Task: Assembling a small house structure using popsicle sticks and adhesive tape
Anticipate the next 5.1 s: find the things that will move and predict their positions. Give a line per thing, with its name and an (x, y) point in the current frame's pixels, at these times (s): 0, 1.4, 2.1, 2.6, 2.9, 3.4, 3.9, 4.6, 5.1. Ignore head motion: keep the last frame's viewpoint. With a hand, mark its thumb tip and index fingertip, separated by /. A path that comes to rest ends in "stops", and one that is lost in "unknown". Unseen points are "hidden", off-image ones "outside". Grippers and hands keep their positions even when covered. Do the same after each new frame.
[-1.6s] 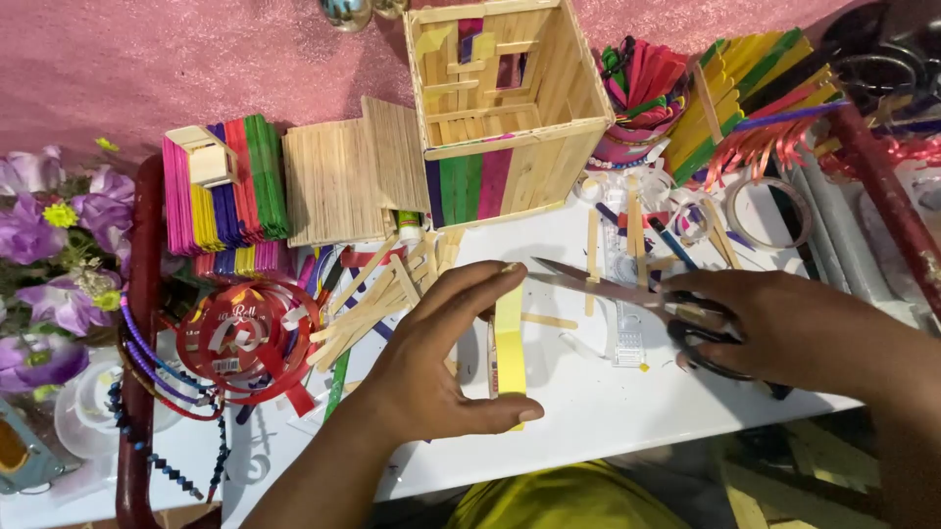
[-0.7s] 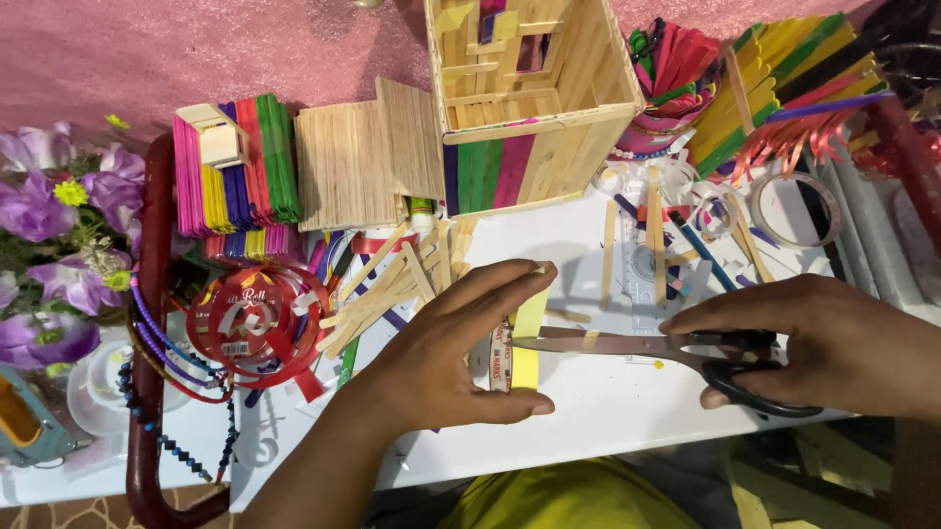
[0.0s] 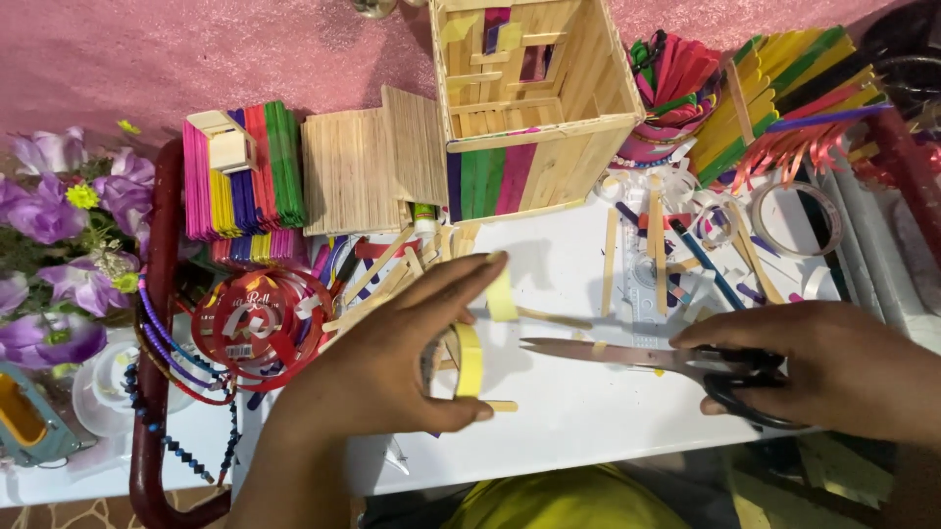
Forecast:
black-handled scissors: (676, 360) (680, 330) (700, 255) (659, 260) (681, 265) (664, 265) (615, 333) (570, 348) (573, 351)
yellow tape strip: (501, 297) (459, 292) (592, 349) (587, 352) (590, 341) (560, 325) (534, 296) (517, 280) (520, 280)
left hand: (479, 414)/(502, 261) (443, 310)/(470, 269) (543, 357)/(576, 326) (542, 351)/(558, 332) (513, 314)/(505, 293) (547, 318)/(542, 319) (515, 313)/(506, 295) (512, 303)/(491, 276) (516, 306)/(492, 282)
right hand: (723, 406)/(683, 347) (730, 378)/(697, 314) (625, 356)/(651, 296) (597, 349)/(618, 295) (603, 340)/(639, 290) (589, 343)/(622, 295) (591, 407)/(603, 349) (562, 429)/(575, 359) (564, 419)/(582, 360)

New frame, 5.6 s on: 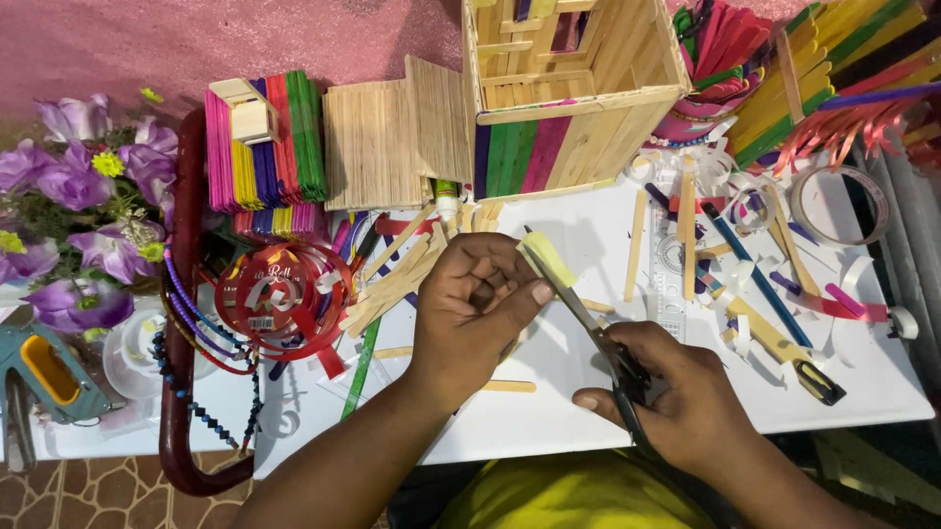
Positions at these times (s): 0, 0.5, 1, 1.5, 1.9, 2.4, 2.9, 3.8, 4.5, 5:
black-handled scissors: (597, 335) (597, 337) (595, 339) (595, 342) (601, 351) (611, 355) (615, 361) (704, 279) (695, 270) (725, 263)
yellow tape strip: (548, 260) (541, 262) (540, 275) (541, 282) (536, 288) (533, 292) (539, 294) (519, 302) (570, 320) (578, 328)
left hand: (543, 291)/(519, 263) (524, 274)/(516, 263) (513, 268)/(516, 269) (516, 270)/(518, 267) (520, 273)/(514, 274) (515, 279)/(510, 283) (521, 292)/(512, 290) (502, 305)/(502, 295) (551, 323)/(550, 315) (569, 324)/(563, 322)
right hand: (583, 399)/(607, 351) (582, 398)/(609, 347) (582, 400)/(607, 351) (582, 394)/(608, 350) (587, 405)/(612, 365) (611, 428)/(625, 365) (618, 441)/(634, 359) (715, 341)/(745, 274) (693, 296)/(688, 257) (590, 323)/(584, 320)

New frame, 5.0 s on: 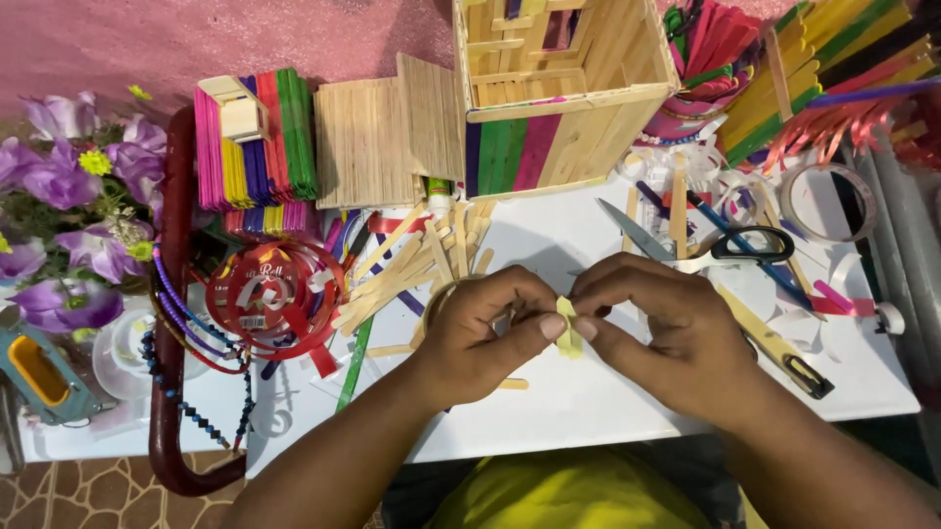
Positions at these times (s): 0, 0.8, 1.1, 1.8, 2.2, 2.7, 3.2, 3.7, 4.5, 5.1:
yellow tape strip: (568, 326) (549, 291) (554, 295) (570, 299) (572, 299) (573, 313) (568, 305) (590, 345) (576, 300) (575, 301)
yellow tape strip: hidden (557, 216) (539, 237) (599, 185) (582, 207) (582, 217) (575, 226) (614, 221) (598, 191) (601, 192)
plain wooden popsicle stick: (575, 304) (575, 304) (563, 292) (535, 262) (549, 294) (547, 301) (561, 304) (539, 292) (527, 289) (528, 290)
left hand: (558, 322)/(552, 320) (548, 318)/(539, 301) (551, 339)/(550, 308) (568, 321)/(561, 310) (569, 320)/(575, 286) (556, 315)/(561, 279) (553, 311)/(558, 286) (538, 287)/(542, 279) (546, 292)/(550, 274) (549, 295)/(557, 278)
right hand: (579, 321)/(573, 318) (601, 310)/(577, 221) (582, 308)/(549, 243) (600, 298)/(633, 192) (592, 313)/(614, 208) (592, 321)/(613, 217) (577, 329)/(613, 228) (611, 340)/(645, 217) (591, 299)/(628, 188) (591, 298)/(633, 189)

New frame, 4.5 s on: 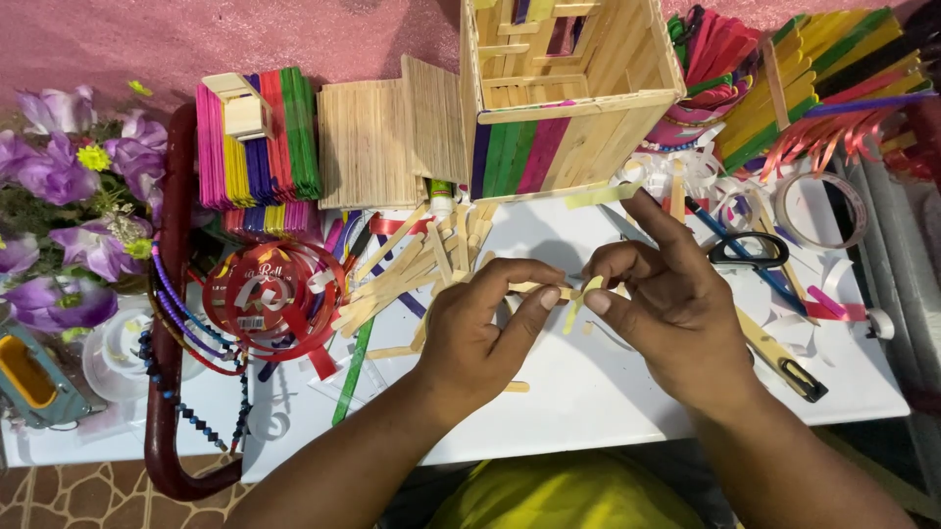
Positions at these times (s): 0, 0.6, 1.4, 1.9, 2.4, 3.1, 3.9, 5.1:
yellow tape strip: (578, 303) (577, 304) (573, 313) (573, 309) (581, 304) (574, 341) (578, 317) (649, 280)
yellow tape strip: (600, 195) (603, 197) (601, 202) (609, 201) (633, 199) (645, 214) (618, 295) (585, 312)
plain wooden popsicle stick: (538, 289) (539, 291) (534, 294) (531, 293) (538, 302) (543, 311) (566, 291) (614, 288)
left hand: (549, 294)/(553, 277) (552, 298)/(559, 281) (560, 306)/(558, 275) (565, 309)/(564, 293) (565, 320)/(545, 248) (565, 329)/(554, 241) (548, 288)/(562, 267) (544, 298)/(545, 285)
right hand: (593, 302)/(629, 193) (593, 301)/(634, 194) (582, 303)/(630, 203) (582, 302)/(638, 204) (588, 313)/(666, 207) (598, 325)/(678, 222) (640, 315)/(660, 284) (584, 319)/(586, 319)

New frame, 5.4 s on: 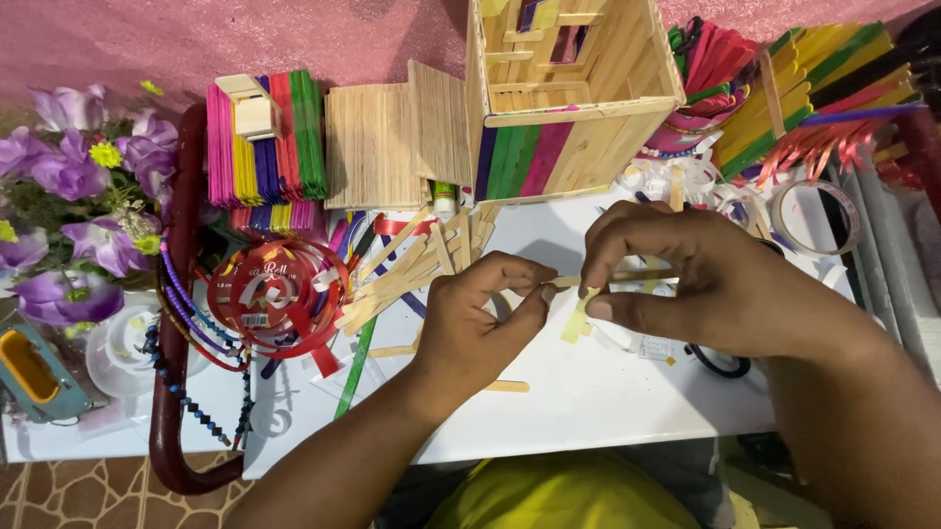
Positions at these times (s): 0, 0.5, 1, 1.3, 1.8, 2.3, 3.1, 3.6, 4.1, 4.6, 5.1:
yellow tape strip: (648, 276) (641, 266) (649, 262) (643, 255) (638, 267) (634, 330) (601, 344) (592, 345) (590, 323) (600, 323) (590, 322)
yellow tape strip: (579, 316) (568, 306) (568, 293) (562, 284) (560, 283) (560, 271) (564, 295) (555, 297) (546, 300) (544, 292) (548, 291)
plain wooden popsicle stick: (615, 276) (618, 270) (621, 268) (619, 269) (616, 272) (600, 298) (589, 327) (567, 303) (553, 282) (584, 296) (576, 293)
left hand: (546, 293)/(544, 279) (542, 305)/(549, 286) (561, 323)/(552, 287) (543, 288)/(536, 278) (524, 281)/(544, 279) (554, 292)/(553, 288) (557, 311)/(552, 303) (536, 289)/(538, 279) (534, 286)/(536, 260) (538, 284)/(548, 264) (542, 283)/(545, 268)
right hand: (597, 311)/(591, 296) (603, 303)/(570, 301) (583, 297)/(571, 293) (569, 281)/(563, 276) (572, 287)/(560, 282) (564, 266)/(565, 259) (582, 292)/(597, 294) (606, 329)/(590, 323) (577, 303)/(565, 303) (568, 291)/(569, 286) (568, 285)/(567, 281)

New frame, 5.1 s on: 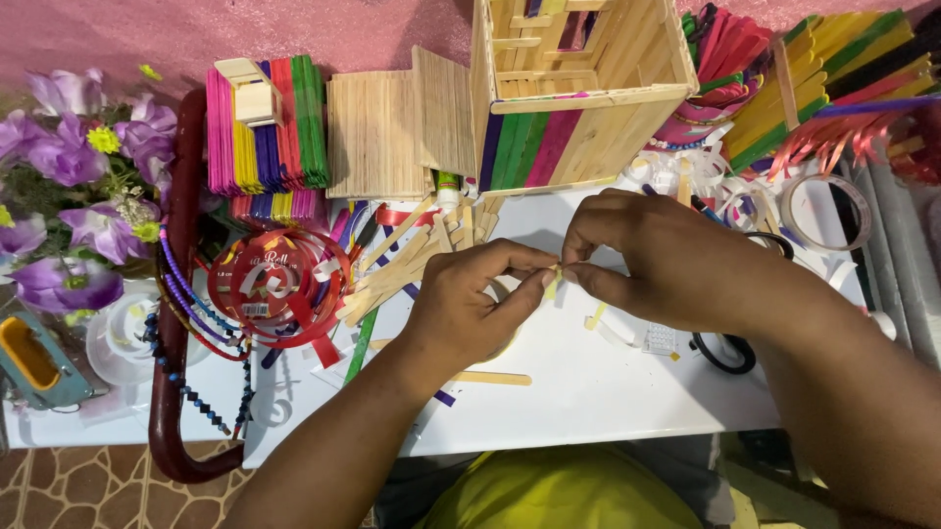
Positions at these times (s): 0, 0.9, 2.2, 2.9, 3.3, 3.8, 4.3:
yellow tape strip: (595, 316) hidden (635, 367) (595, 408) (652, 290) (709, 238) hidden
yellow tape strip: (553, 284) (568, 296) (573, 363) (444, 390) (497, 288) hidden hidden
plain wooden popsicle stick: (581, 287) (571, 281) (601, 366) (535, 398) (571, 288) (669, 247) (688, 248)
popsicle stick house: (576, 81) (576, 81) (569, 80) (684, 151) (630, 245) (666, 260) (722, 275)
left hand: (546, 275)/(550, 260) (553, 310)/(557, 264) (552, 375)/(557, 372) (412, 427)/(422, 404) (479, 314)/(480, 298) (577, 272)/(584, 271) (665, 284)/(656, 264)
right hand: (573, 278)/(572, 274) (585, 292)/(578, 273) (694, 109)/(652, 95) (738, 269)/(706, 238) (657, 367)/(637, 352) (637, 371)/(620, 348) (713, 331)/(700, 241)

